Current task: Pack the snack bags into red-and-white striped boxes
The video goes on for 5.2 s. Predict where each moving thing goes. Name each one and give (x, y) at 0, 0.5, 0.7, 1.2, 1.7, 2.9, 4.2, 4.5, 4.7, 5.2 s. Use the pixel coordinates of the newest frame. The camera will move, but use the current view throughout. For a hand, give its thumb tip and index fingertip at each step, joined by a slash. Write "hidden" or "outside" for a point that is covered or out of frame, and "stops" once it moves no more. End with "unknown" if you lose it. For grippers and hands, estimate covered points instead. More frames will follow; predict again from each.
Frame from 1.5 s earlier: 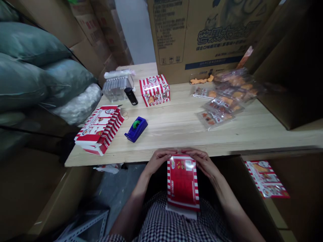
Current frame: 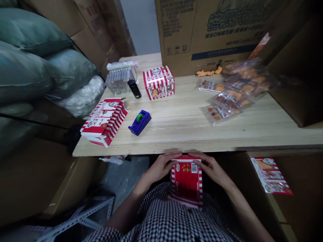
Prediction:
red-and-white striped box: (186, 180) (186, 164) (185, 161) (185, 164) (185, 145) (182, 142) (171, 131) (173, 130) (166, 133) (165, 134)
clear snack bag: (221, 112) (221, 112) (221, 112) (221, 112) (221, 112) (221, 112) (222, 108) (224, 105) (210, 104) (125, 127)
left hand: (178, 162)/(183, 154) (144, 134)/(140, 124) (131, 127)/(127, 123) (131, 124)/(131, 127) (127, 132)/(128, 134) (179, 136)/(170, 122) (166, 125)/(165, 117) (171, 122)/(168, 110) (189, 127)/(191, 109) (124, 132)/(118, 126)
right hand: (195, 160)/(190, 154) (198, 155)/(191, 150) (200, 155)/(193, 149) (202, 157)/(197, 150) (207, 137)/(208, 127) (194, 142)/(189, 135) (232, 96)/(235, 96) (240, 97)/(238, 98) (217, 113)/(223, 109) (174, 141)/(167, 119)

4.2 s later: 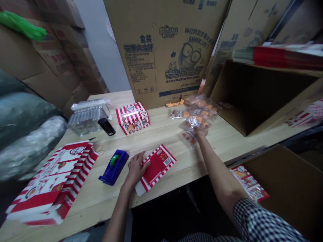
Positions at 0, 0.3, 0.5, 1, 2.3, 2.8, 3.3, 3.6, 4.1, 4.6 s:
red-and-white striped box: (154, 168) (156, 169) (149, 176) (148, 176) (162, 180) (164, 181) (151, 180) (161, 179) (168, 180) (166, 177)
clear snack bag: (193, 133) (194, 132) (182, 137) (93, 192) (116, 219) (124, 204) (115, 189) (140, 185) (167, 174) (165, 175)
left hand: (148, 162)/(145, 152) (152, 159)/(147, 147) (170, 162)/(168, 144) (92, 194)/(84, 185) (116, 210)/(120, 191) (128, 191)/(122, 176) (121, 186)/(123, 170) (142, 180)/(147, 171) (160, 175)/(162, 164) (154, 168)/(156, 160)
right hand: (197, 122)/(199, 122) (203, 124)/(202, 124) (190, 142)/(194, 137) (159, 182)/(147, 157) (165, 198)/(146, 171) (164, 197)/(149, 168) (148, 192)/(151, 158) (152, 191)/(171, 161) (174, 173)/(183, 153) (177, 162)/(177, 160)

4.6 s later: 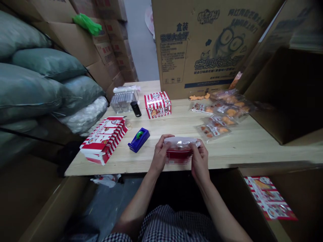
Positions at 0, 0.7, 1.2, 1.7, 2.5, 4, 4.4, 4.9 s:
red-and-white striped box: (180, 151) (177, 151) (179, 151) (178, 184) (179, 202) stops
left hand: (171, 142)/(173, 137) (168, 144)/(172, 140) (170, 142)/(174, 139) (171, 156)/(175, 150) (172, 177)/(176, 172) (175, 174)/(178, 174) (176, 175)/(178, 174) (171, 184)/(178, 173)
right hand: (191, 143)/(191, 142) (188, 144)/(192, 143) (193, 143)/(189, 138) (190, 159)/(186, 159) (189, 179)/(184, 172) (184, 174)/(180, 172) (184, 174)/(181, 172) (190, 179)/(182, 173)

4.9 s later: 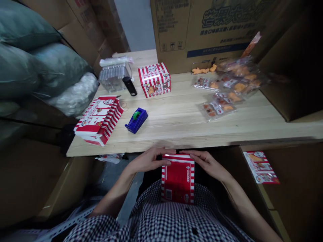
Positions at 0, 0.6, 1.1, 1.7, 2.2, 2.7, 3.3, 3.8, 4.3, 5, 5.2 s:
red-and-white striped box: (178, 178) (178, 178) (179, 177) (177, 177) (179, 176) (179, 177) (179, 178) (178, 179) (191, 146) (178, 156) (184, 142)
left hand: (171, 163)/(178, 153) (170, 160)/(176, 154) (171, 156)/(176, 151) (172, 156)/(177, 152) (175, 153)/(179, 151) (188, 156)/(192, 158) (186, 162)/(193, 157) (168, 158)/(171, 155) (129, 121)/(128, 124) (127, 131)/(126, 134) (127, 130)/(127, 133)
right hand: (190, 158)/(182, 152) (189, 163)/(182, 151) (192, 156)/(183, 150) (190, 162)/(184, 151) (190, 161)/(188, 147) (190, 162)/(188, 149) (193, 161)/(190, 155) (186, 162)/(181, 155) (203, 141)/(201, 133) (193, 140)/(192, 134) (198, 135)/(199, 128)

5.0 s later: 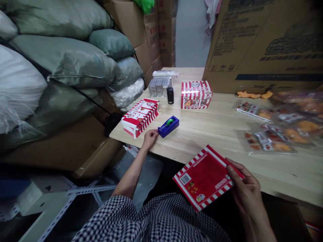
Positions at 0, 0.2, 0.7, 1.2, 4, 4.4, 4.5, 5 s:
red-and-white striped box: (206, 177) (219, 166) (215, 155) (218, 152) hidden hidden hidden outside
red-and-white striped box: hidden hidden (142, 114) (142, 114) (141, 112) (138, 112) (141, 108) (222, 157)
left hand: (160, 133)/(157, 135) (161, 133)/(160, 135) (215, 150)/(213, 154) (211, 147)/(203, 149) (137, 127)/(138, 119) (135, 127)/(136, 117) (139, 130)/(139, 118) (184, 158)/(179, 146)
right hand: (230, 168)/(228, 161) (240, 165)/(242, 157) (220, 162)/(216, 153) (222, 160)/(218, 147) unknown

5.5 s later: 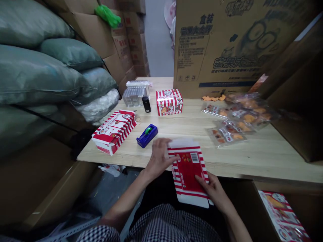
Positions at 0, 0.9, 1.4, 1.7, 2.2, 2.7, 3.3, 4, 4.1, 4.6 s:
red-and-white striped box: (189, 172) (186, 180) (183, 186) (184, 184) (189, 197) (194, 194) (188, 187) (188, 176) (189, 176) (187, 178)
left hand: (177, 157)/(170, 143) (181, 166)/(176, 155) (182, 175)/(185, 176) (183, 180)/(188, 177) (189, 183)/(197, 174) (194, 195)/(192, 174) (189, 189)/(186, 164) (186, 184)/(185, 173) (185, 184)/(185, 173) (178, 167)/(177, 153)
right hand: (197, 177)/(193, 171) (190, 180)/(185, 169) (189, 180)/(184, 165) (185, 189)/(186, 165) (201, 192)/(184, 179) unknown

